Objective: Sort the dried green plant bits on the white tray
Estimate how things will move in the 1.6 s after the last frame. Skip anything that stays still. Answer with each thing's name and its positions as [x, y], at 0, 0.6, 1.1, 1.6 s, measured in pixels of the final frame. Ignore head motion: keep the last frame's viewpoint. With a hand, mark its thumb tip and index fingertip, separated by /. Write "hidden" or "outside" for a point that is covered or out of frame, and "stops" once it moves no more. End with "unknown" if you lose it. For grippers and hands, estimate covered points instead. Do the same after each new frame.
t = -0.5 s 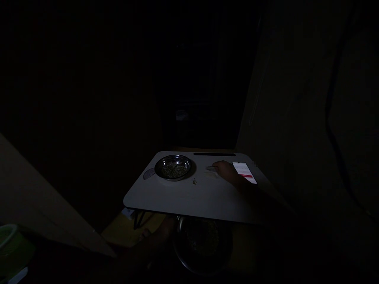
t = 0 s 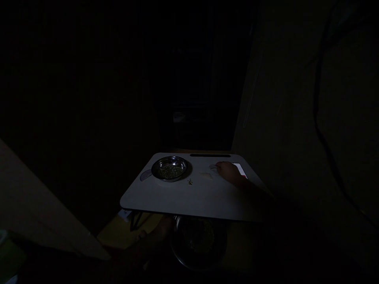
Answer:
clear plastic set square: [214, 167] [203, 180] [201, 181] [201, 182]
right hand: [218, 168]/[216, 168] [204, 175]/[201, 177] [203, 177]/[199, 178] [202, 177]/[198, 178]

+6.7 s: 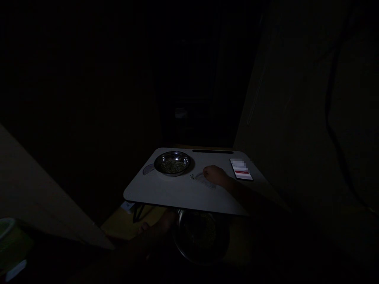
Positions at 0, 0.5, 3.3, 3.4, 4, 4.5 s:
clear plastic set square: [204, 180] [204, 179] [201, 180] [203, 180] [194, 180] [194, 186]
small clump of dried green plant bits: [192, 177] [192, 177] [192, 177] [192, 177] [191, 183] [191, 192]
right hand: [205, 174]/[205, 176] [205, 173]/[204, 175] [202, 174]/[202, 177] [201, 176]/[201, 177] [195, 175]/[195, 178] [195, 182]/[194, 183]

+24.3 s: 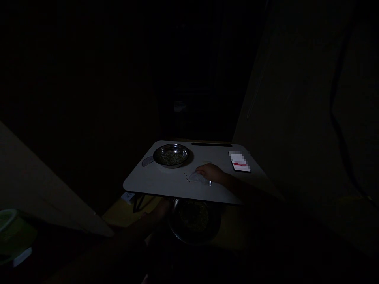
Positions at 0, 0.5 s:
small clump of dried green plant bits: [187, 179] [187, 187]

